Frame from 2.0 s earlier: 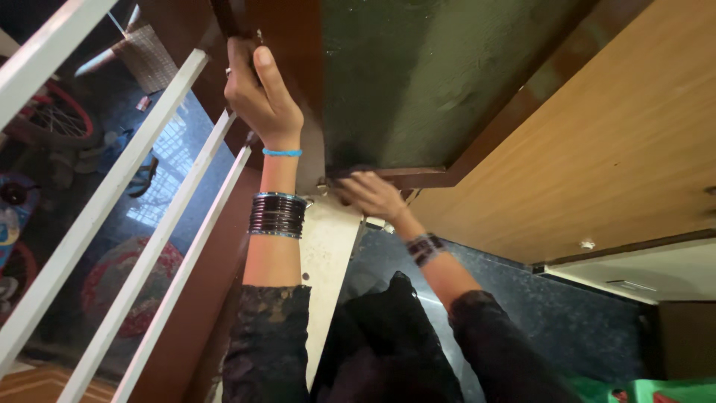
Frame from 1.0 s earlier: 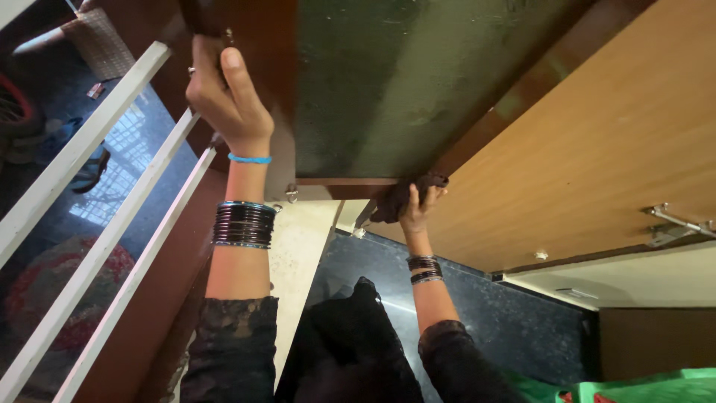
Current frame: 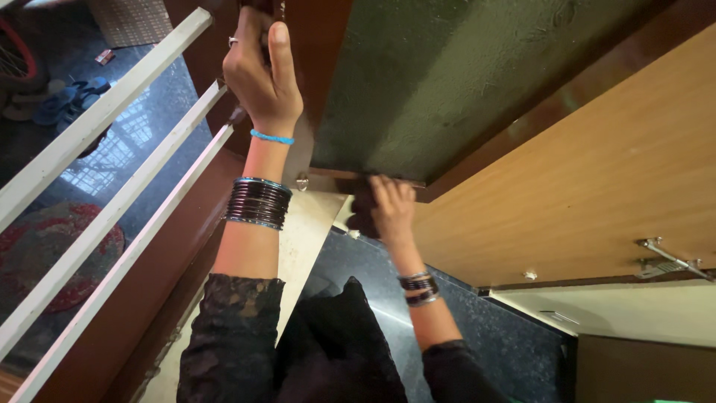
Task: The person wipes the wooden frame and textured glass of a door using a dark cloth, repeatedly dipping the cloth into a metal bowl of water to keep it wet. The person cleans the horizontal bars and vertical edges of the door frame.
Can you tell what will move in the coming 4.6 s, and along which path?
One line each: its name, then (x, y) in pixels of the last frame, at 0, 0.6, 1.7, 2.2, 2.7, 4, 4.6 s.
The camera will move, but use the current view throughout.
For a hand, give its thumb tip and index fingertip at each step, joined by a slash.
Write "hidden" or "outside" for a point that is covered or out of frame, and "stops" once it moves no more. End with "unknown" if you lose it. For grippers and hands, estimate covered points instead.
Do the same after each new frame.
dark cloth: (365, 207) (376, 201) (313, 205) (307, 200) (310, 193) outside (318, 137)
right hand: (382, 204)/(376, 176) (388, 187)/(401, 169) (331, 187)/(338, 175) (322, 200)/(321, 170) (317, 190)/(326, 180) outside (317, 127)/(344, 119)

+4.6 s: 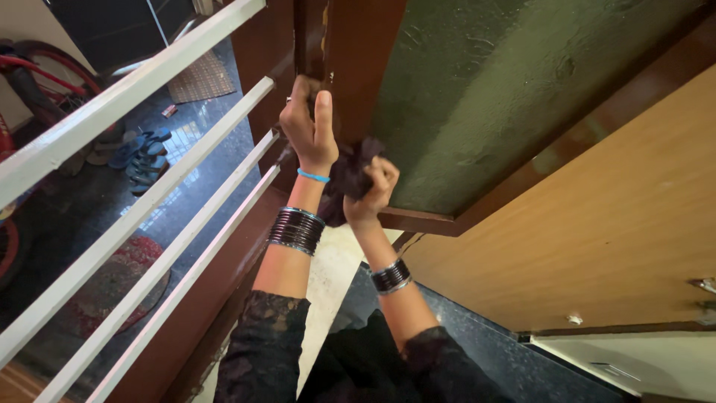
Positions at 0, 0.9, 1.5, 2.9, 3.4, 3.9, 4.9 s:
dark cloth: (350, 177) (345, 227) (346, 222) (432, 222) (521, 114) (536, 87) (419, 228)
left hand: (324, 90)/(323, 96) (328, 88)/(327, 92) (325, 91)/(325, 91) (373, 107)/(366, 78) (365, 112)/(369, 80) (369, 113)/(319, 78) (380, 112)/(327, 65)
right hand: (349, 168)/(373, 161) (353, 232)/(349, 210) (353, 222)/(351, 202) (450, 202)/(477, 186) (627, 25)/outside outside (417, 232)/(449, 208)

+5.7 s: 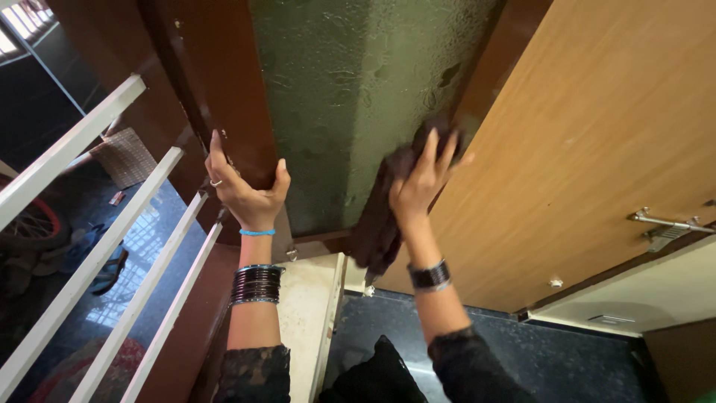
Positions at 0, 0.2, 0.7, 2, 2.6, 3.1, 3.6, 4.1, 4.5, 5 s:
dark cloth: (389, 199) (411, 141) (407, 125) (373, 265) (346, 251) (314, 260) (378, 258) (322, 242) (334, 253) (319, 224)
left hand: (281, 159)/(217, 135) (281, 161)/(216, 135) (280, 162)/(216, 136) (288, 161)/(222, 137) (288, 166)/(223, 144) (290, 168)/(225, 147) stops
right hand: (404, 166)/(433, 133) (443, 83)/(480, 32) (466, 21)/outside (385, 257)/(397, 230) (353, 245)/(366, 235) (313, 251)/(320, 243) (406, 225)/(420, 217) (302, 247)/(307, 227) (328, 246)/(317, 237) (307, 177)/(299, 163)

